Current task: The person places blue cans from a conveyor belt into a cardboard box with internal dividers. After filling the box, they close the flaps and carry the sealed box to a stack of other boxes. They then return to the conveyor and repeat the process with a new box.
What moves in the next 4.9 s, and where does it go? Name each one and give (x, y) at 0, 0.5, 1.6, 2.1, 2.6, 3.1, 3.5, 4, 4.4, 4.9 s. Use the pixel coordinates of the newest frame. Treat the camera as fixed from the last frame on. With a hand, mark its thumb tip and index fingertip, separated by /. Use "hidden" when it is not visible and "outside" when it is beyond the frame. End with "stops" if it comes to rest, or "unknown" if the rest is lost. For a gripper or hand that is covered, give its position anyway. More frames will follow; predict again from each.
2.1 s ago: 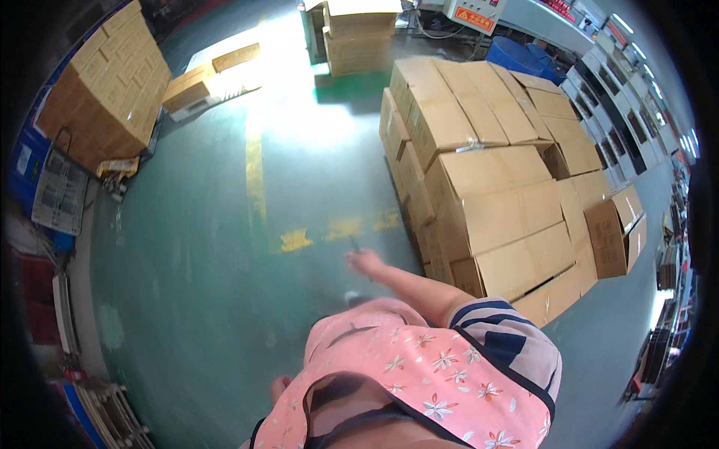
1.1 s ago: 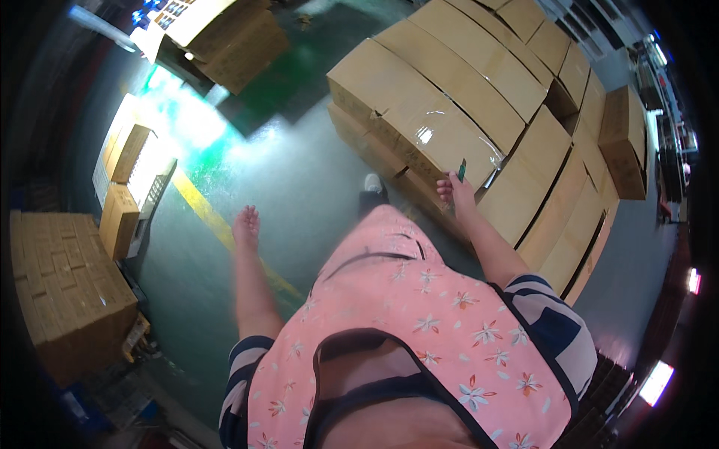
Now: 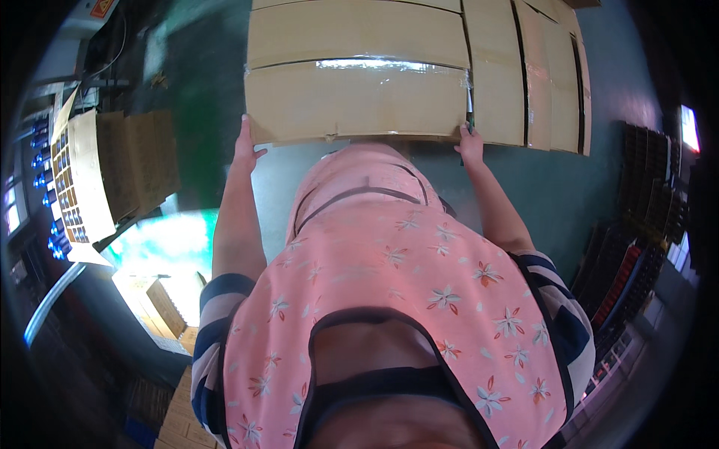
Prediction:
green utility knife: (469, 128) (472, 119) (484, 145) (495, 119) (268, 154) (158, 267) (101, 262) (84, 250) (73, 234) (27, 157)
left hand: (245, 117)/(253, 123) (245, 113)/(251, 120) (258, 129)/(269, 135) (269, 177)/(278, 173) (293, 270)/(299, 269) (208, 312)/(209, 309) (215, 317)/(216, 317) (137, 307)/(138, 304) (71, 251)/(79, 246) (61, 230)/(67, 230)
right hand: (462, 125)/(464, 123) (463, 121)/(464, 121) (477, 141)/(477, 138) (482, 118)/(475, 111) (266, 170)/(262, 163) (160, 274)/(166, 271) (105, 271)/(106, 265) (85, 255)/(90, 254) (73, 238)/(78, 239) (28, 167)/(29, 161)

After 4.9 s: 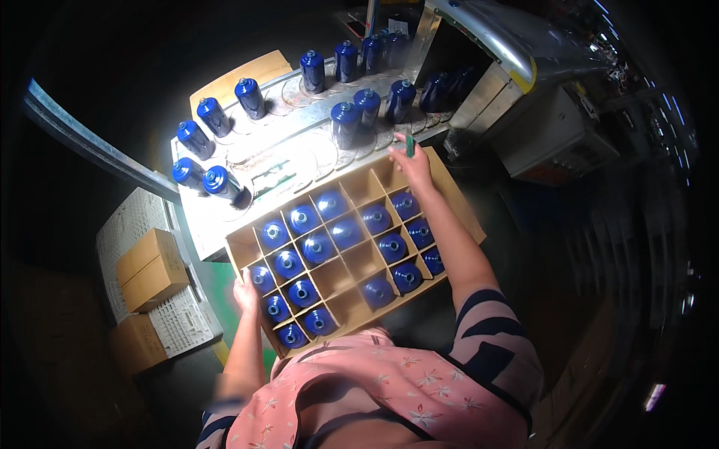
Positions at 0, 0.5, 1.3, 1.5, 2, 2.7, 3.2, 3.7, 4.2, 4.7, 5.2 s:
green utility knife: (410, 145) (390, 78) (403, 195) (393, 176) (403, 60) (318, 183) (327, 169) (336, 10) (284, 22) (326, 100) (330, 94)
open cardboard box with dividers: (346, 254) (332, 250) (346, 257) (342, 250) (342, 250) (345, 257) (346, 252) (344, 256) (308, 255) (341, 258) (341, 255)
blue bottle: (404, 204) (404, 204) (406, 205) (396, 190) (384, 85) (387, 77) (387, 77) hidden hidden hidden hidden
blue bottle: (329, 204) (329, 204) (329, 204) (329, 204) (329, 204) (341, 207) (340, 199) (339, 41) (297, 53) (218, 124) (218, 124)
left hand: (246, 268)/(248, 278) (231, 253)/(230, 261) (239, 263)/(239, 268) (237, 262)/(237, 264) (238, 260)/(238, 263) (237, 256)/(237, 258) (237, 262)/(236, 264) (235, 256)/(234, 257) (204, 239)/(205, 242) (236, 256)/(236, 260) (237, 261)/(237, 265)
right hand: (389, 153)/(394, 139) (377, 83)/(388, 81) (396, 203)/(399, 189) (386, 182)/(390, 175) (388, 67)/(393, 67) (317, 186)/(315, 179) (319, 173)/(320, 167) (322, 20)/(328, 19) (276, 29)/(281, 29) (314, 107)/(320, 99) (314, 108)/(317, 100)

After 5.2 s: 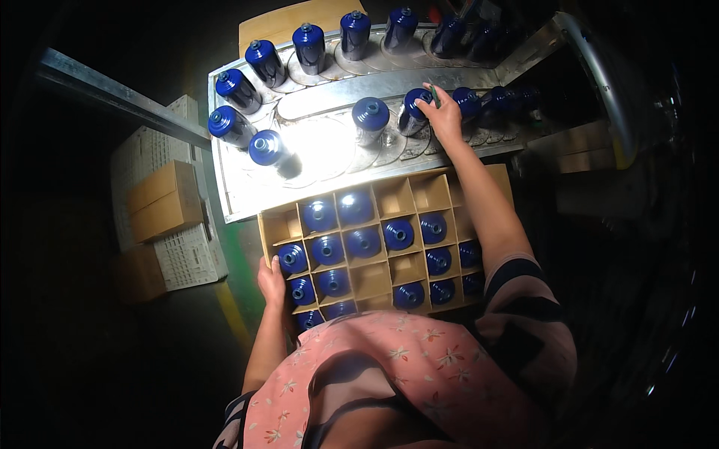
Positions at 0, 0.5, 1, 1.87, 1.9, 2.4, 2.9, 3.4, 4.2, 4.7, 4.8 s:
green utility knife: (435, 97) (348, 213) (415, 111) (324, 124) (327, 118) (374, 194) (374, 396) (287, 410) (163, 326) (126, 242) (122, 230)
blue bottle: (355, 207) (352, 211) (382, 127) (428, 126) (428, 126) (428, 126) hidden hidden hidden hidden hidden
left hand: (274, 258)/(272, 259) (273, 264)/(269, 262) (271, 261)/(268, 259) (274, 266)/(271, 265) (273, 267)/(271, 267) (259, 279)/(256, 275) (221, 311)/(239, 305) (207, 358)/(211, 361) (129, 316)/(132, 315) (127, 278)/(130, 277) (120, 258)/(124, 258)
right hand: (411, 108)/(415, 97) (349, 222)/(349, 209) (395, 118)/(396, 110) (313, 135)/(323, 123) (316, 133)/(325, 121) (354, 195)/(353, 184) (366, 394)/(363, 386) (277, 410)/(273, 402) (158, 321)/(162, 316) (123, 240)/(127, 238) (119, 226)/(122, 225)

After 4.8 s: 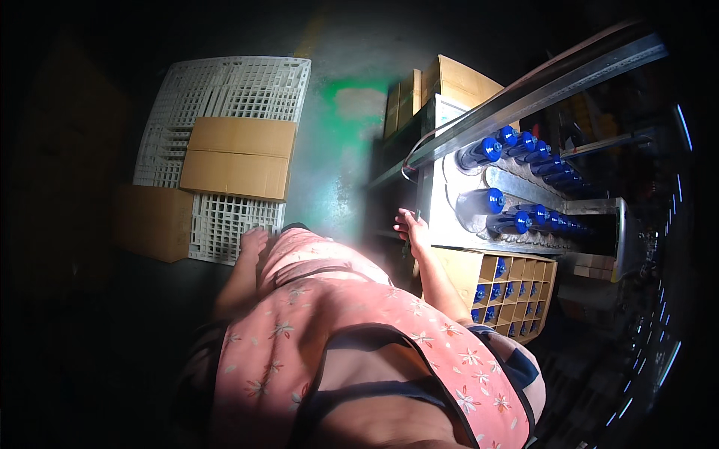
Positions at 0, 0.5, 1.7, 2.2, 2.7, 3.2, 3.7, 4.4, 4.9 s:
green utility knife: (415, 220) (396, 70) outside outside outside outside outside (226, 62) (203, 102)
taped cardboard box: (238, 157) (238, 157) (238, 157) (238, 157) (238, 157) (238, 157) (238, 157) (238, 157) (261, 147)
left hand: (262, 229)/(263, 230) (291, 95)/(293, 97) outside outside outside outside outside (316, 99)/(317, 102) (282, 140)/(281, 138)
right hand: (408, 213)/(401, 210) (388, 66)/(382, 71) outside outside outside outside outside (229, 67)/(226, 70) (196, 126)/(193, 127)

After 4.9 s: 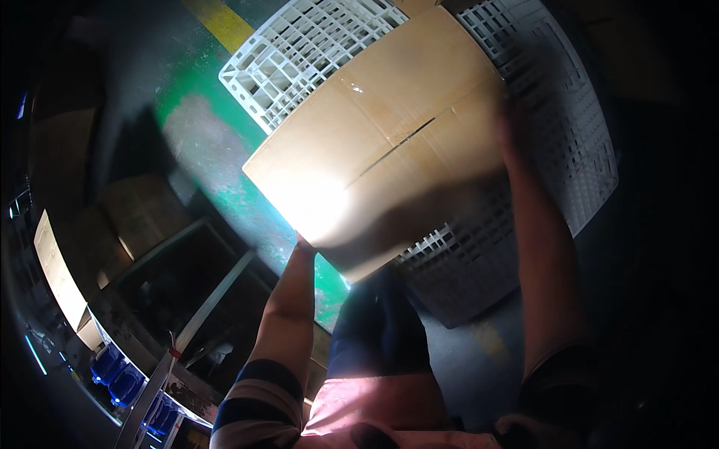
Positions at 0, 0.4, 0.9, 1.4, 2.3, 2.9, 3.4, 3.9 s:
green utility knife: (533, 163) (507, 78) hidden hidden hidden hidden hidden outside
taped cardboard box: (376, 152) (381, 143) (378, 143) (358, 200) (342, 307) (382, 403) outside outside
left hand: (309, 207)/(319, 205) (318, 186)/(329, 187) (316, 193)/(328, 194) (272, 254)/(285, 253) (207, 362)/(221, 357) outside outside outside
right hand: (503, 96)/(508, 92) (507, 78)/(513, 77) (503, 81)/(510, 81) (506, 156)/(511, 143) (482, 276)/(484, 260) (518, 433)/(522, 418) outside outside

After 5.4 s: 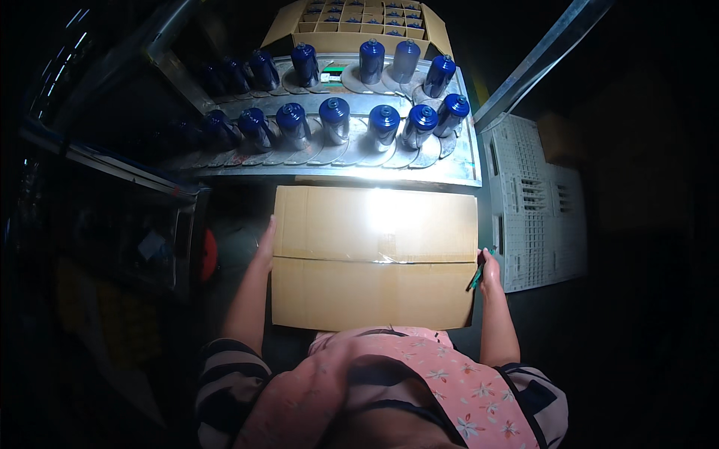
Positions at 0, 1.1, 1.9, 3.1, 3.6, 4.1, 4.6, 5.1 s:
green utility knife: (476, 276) (458, 111) hidden (442, 243) (451, 240) (421, 235) (336, 211) hidden
taped cardboard box: (375, 257) (412, 209) (375, 210) (350, 239) (385, 237) (382, 232) (381, 230) (380, 238)
left hand: (273, 219)/(289, 222) (311, 179)/(302, 172) (287, 187)/(279, 182) (306, 152)/(308, 142) (335, 237)/(331, 227) (297, 232)/(285, 221) (289, 229)/(283, 228) (285, 236)/(289, 243)
right hand: (484, 248)/(471, 248) (446, 108)/(447, 100) (464, 116)/(471, 111) (462, 234)/(453, 220) (457, 224)/(443, 222) (415, 228)/(408, 233) (340, 216)/(344, 218) (366, 227)/(366, 224)

